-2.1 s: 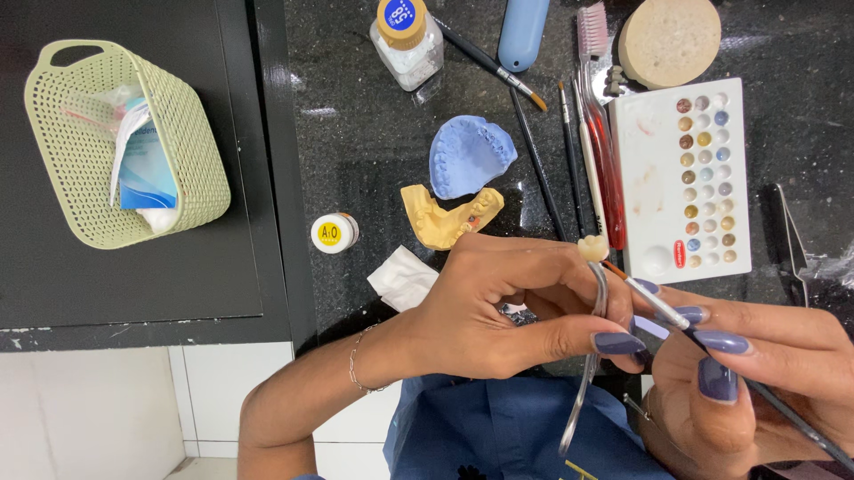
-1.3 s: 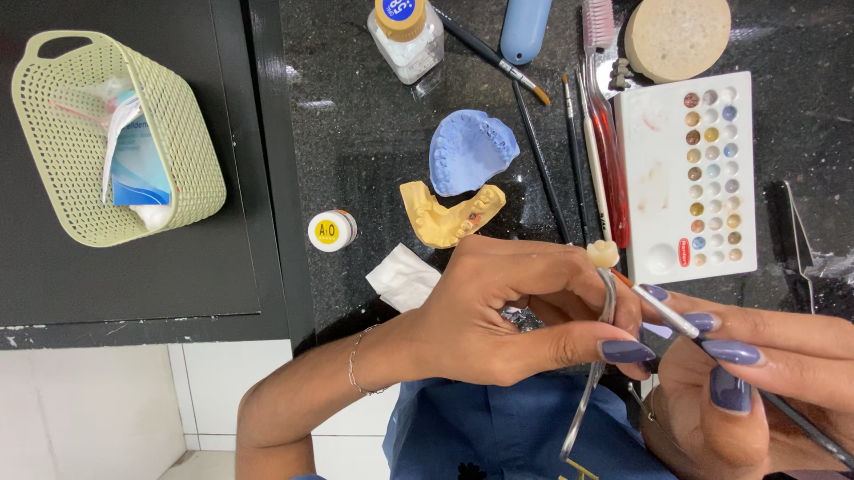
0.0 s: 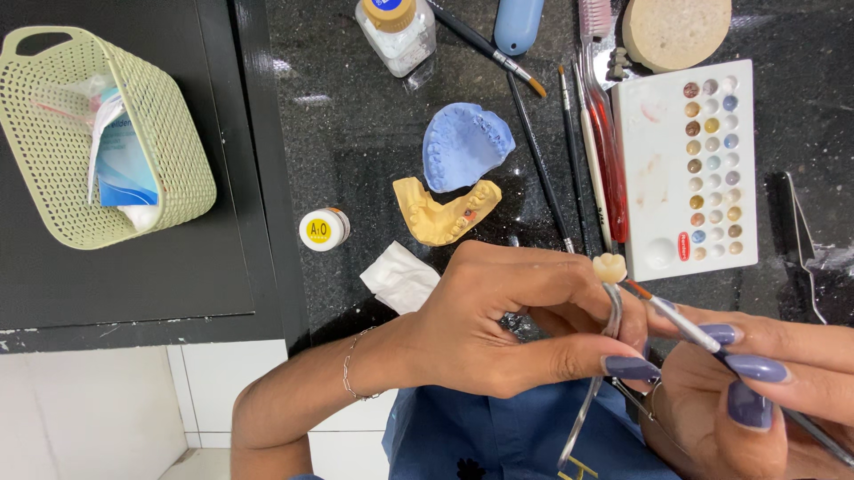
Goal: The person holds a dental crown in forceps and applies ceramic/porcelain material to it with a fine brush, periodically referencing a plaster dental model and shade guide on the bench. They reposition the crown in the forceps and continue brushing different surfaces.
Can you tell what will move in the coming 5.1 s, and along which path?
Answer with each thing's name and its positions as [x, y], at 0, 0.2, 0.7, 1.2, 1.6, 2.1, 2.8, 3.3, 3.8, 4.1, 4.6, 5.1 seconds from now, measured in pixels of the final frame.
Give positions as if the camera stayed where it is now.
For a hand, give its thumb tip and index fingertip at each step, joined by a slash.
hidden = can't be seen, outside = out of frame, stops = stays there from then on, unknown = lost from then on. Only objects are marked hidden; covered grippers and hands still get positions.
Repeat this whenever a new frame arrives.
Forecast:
steel locking forceps: [606, 356] [606, 357] [599, 341] [601, 342] [600, 343] [601, 345] [606, 347] [609, 346] [611, 345] [611, 342] [608, 340] [580, 342]
fine black-handled brush: [737, 365] [734, 366] [736, 366] [734, 370] [738, 370] [733, 373] [738, 373] [741, 377] [742, 379] [753, 380] [751, 378] [730, 389]
ivory dental crown: [610, 268] [610, 268] [606, 253] [607, 256] [606, 260] [607, 263] [613, 267] [617, 271] [620, 274] [625, 278] [623, 276] [585, 281]
left hand: [615, 358]/[609, 346] [613, 358]/[614, 342] [610, 342]/[607, 334] [606, 348]/[614, 334] [607, 349]/[610, 340] [610, 352]/[609, 345] [609, 354]/[614, 343] [611, 359]/[602, 343] [613, 365]/[601, 346] [620, 363]/[602, 355] [612, 360]/[610, 347] [580, 362]/[586, 349]
right hand: [714, 395]/[720, 347] [744, 375]/[752, 339] [745, 401]/[764, 352] [735, 387]/[755, 350] [719, 409]/[743, 357] [753, 393]/[750, 340] [729, 362]/[703, 329] [728, 375]/[721, 342] [750, 400]/[749, 353] [770, 378]/[718, 339] [744, 347]/[681, 337] [719, 379]/[683, 343]

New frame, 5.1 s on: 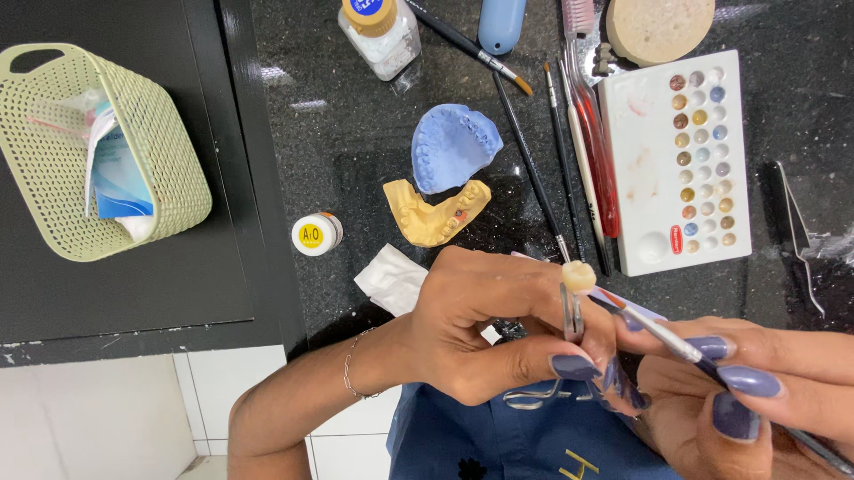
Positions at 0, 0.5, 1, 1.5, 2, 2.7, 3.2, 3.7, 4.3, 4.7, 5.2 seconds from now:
steel locking forceps: [574, 339] [569, 331] [544, 267] [551, 285] [554, 293] stops
fine black-handled brush: [731, 381] [720, 378] [717, 339] [711, 333] [703, 320] [698, 325] stops
ivory dental crown: [578, 277] [570, 263] [520, 192] [537, 174] [536, 174] [538, 177] [538, 180] stops
left hand: [574, 358]/[580, 346] [568, 348]/[561, 343] [554, 247]/[547, 225] [563, 257]/[565, 232] [567, 264]/[566, 250] [564, 262]/[578, 254] [567, 262]/[581, 254] [564, 265]/[579, 258] stops
right hand: [719, 372]/[683, 336] [725, 377]/[736, 347] [676, 324]/[709, 306] [675, 313]/[708, 296] [672, 306]/[693, 292] [651, 303]/[676, 281] [659, 310]/[682, 287] [657, 307]/[677, 285] [655, 307]/[679, 286] [654, 305]/[679, 282] [668, 288]/[698, 261]

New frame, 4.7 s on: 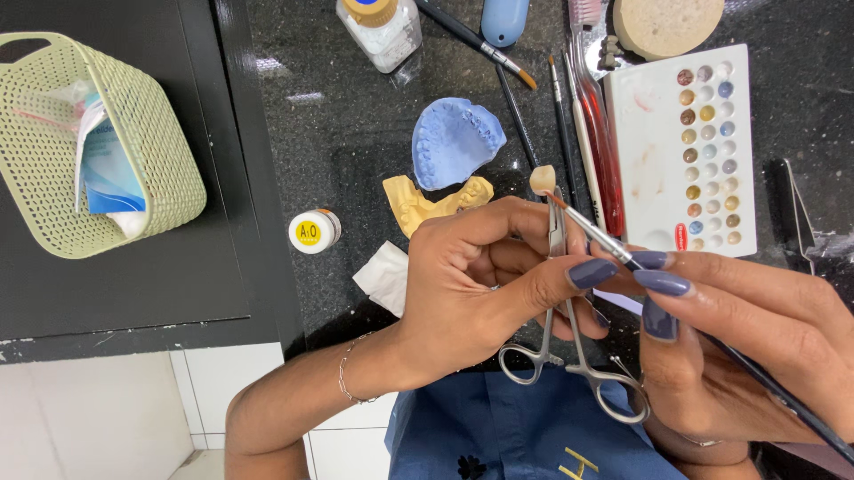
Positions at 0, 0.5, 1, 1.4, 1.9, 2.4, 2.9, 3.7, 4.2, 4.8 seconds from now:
steel locking forceps: [559, 296] [560, 297] [562, 296] [555, 281] [561, 279] [562, 281] [580, 264] [585, 276] [593, 280] [601, 293]
fine black-handled brush: [701, 328] [703, 330] [707, 326] [711, 306] [703, 306] [705, 301] [768, 207] [702, 294] [709, 281] [698, 313]
ivory dental crown: [543, 180] [545, 182] [547, 183] [541, 163] [545, 161] [547, 164] [522, 156] [538, 168] [532, 178] [533, 183]
left hand: [573, 266]/[584, 256] [573, 267]/[585, 261] [576, 269]/[584, 255] [583, 260]/[572, 234] [584, 247]/[581, 235] [584, 258]/[579, 234] [570, 234]/[607, 234] [581, 243]/[610, 260] [588, 261]/[613, 257] [608, 298]/[621, 275]
right hand: [657, 304]/[684, 282] [671, 287]/[703, 260] [677, 309]/[704, 266] [647, 349]/[700, 268] [682, 291]/[685, 259] [672, 318]/[694, 269] [747, 299]/[757, 244] [702, 321]/[725, 272] [694, 338]/[717, 277] [714, 343]/[732, 307]

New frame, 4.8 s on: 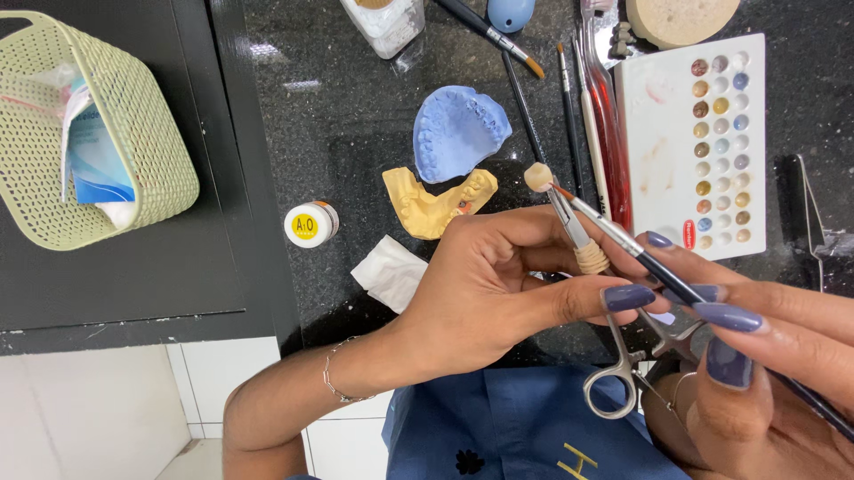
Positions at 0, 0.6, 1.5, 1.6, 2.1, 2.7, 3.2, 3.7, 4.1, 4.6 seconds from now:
steel locking forceps: [606, 291] [607, 291] [607, 292] [608, 293] [586, 142] [547, 164] [557, 181] [584, 235] [619, 320] [628, 330]
fine black-handled brush: [705, 312] [704, 317] [706, 317] [719, 295] [702, 325] [703, 336] [702, 314] [807, 274] [772, 261] [761, 260]
ivory dental crown: [538, 176] [541, 178] [544, 178] [544, 175] [519, 114] [482, 20] [502, 31] [551, 81] [610, 170] [621, 184]
left hand: [613, 296]/[626, 272] [612, 296]/[622, 269] [608, 298]/[619, 267] [612, 294]/[621, 271] [574, 126]/[576, 100] [552, 157]/[556, 133] [558, 170]/[562, 152] [584, 229]/[570, 232] [625, 317]/[625, 302] [626, 329]/[646, 303]
right hand: [720, 343]/[740, 307] [710, 359]/[720, 324] [700, 370]/[720, 314] [722, 352]/[747, 306] [659, 300]/[649, 293] [621, 295]/[616, 291] [630, 294]/[618, 288] [806, 305]/[771, 299] [811, 304]/[775, 284] [818, 308]/[777, 276]

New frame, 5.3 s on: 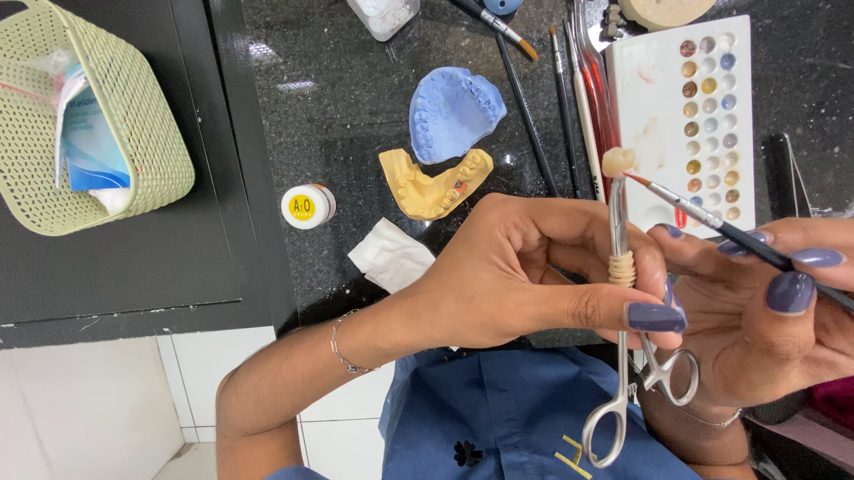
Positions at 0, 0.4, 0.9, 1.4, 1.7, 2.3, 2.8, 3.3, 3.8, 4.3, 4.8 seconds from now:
steel locking forceps: [624, 307] [627, 311] [630, 314] [632, 314] [631, 314] [632, 316] [632, 320] [634, 322] stops
fine black-handled brush: [750, 244] [760, 243] [754, 249] [757, 247] [756, 246] [756, 250] [759, 250] [767, 252] stops
ivory dental crown: [618, 163] [623, 166] [628, 169] [631, 171] [630, 170] [630, 171] [633, 174] [636, 178] stops
left hand: [624, 307]/[627, 292] [625, 312]/[636, 298] [633, 317]/[621, 311] [634, 318]/[626, 316] [632, 317]/[627, 317] [632, 321]/[626, 316] [635, 323]/[631, 312] [635, 329]/[627, 319] [638, 332]/[627, 324] [636, 329]/[621, 324] [638, 334]/[632, 326]
right hand: [801, 291]/[761, 263] [808, 297]/[759, 268] [811, 306]/[756, 270] [815, 310]/[754, 273] [820, 307]/[754, 271] [827, 313]/[754, 276] [829, 313]/[749, 278] [819, 312]/[739, 281] [812, 307]/[740, 278] [830, 308]/[750, 275] [828, 313]/[751, 277]

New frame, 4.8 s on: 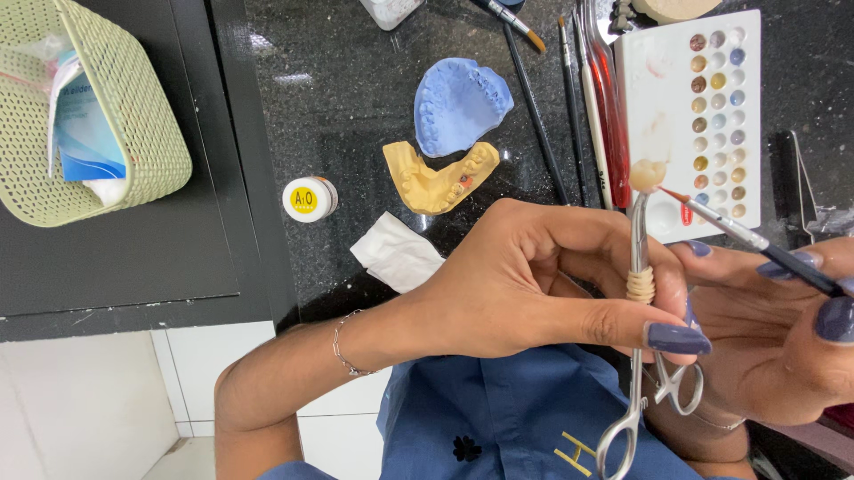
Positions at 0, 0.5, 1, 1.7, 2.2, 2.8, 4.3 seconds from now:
left hand: [644, 331]/[637, 323] [640, 335]/[630, 328] [641, 338]/[628, 329] [641, 338]/[612, 337] stops
right hand: [827, 310]/[751, 275] [842, 314]/[770, 270] [843, 315]/[772, 270] [845, 328]/[771, 283] [847, 328]/[773, 286] [851, 328]/[766, 284] [851, 335]/[769, 289]

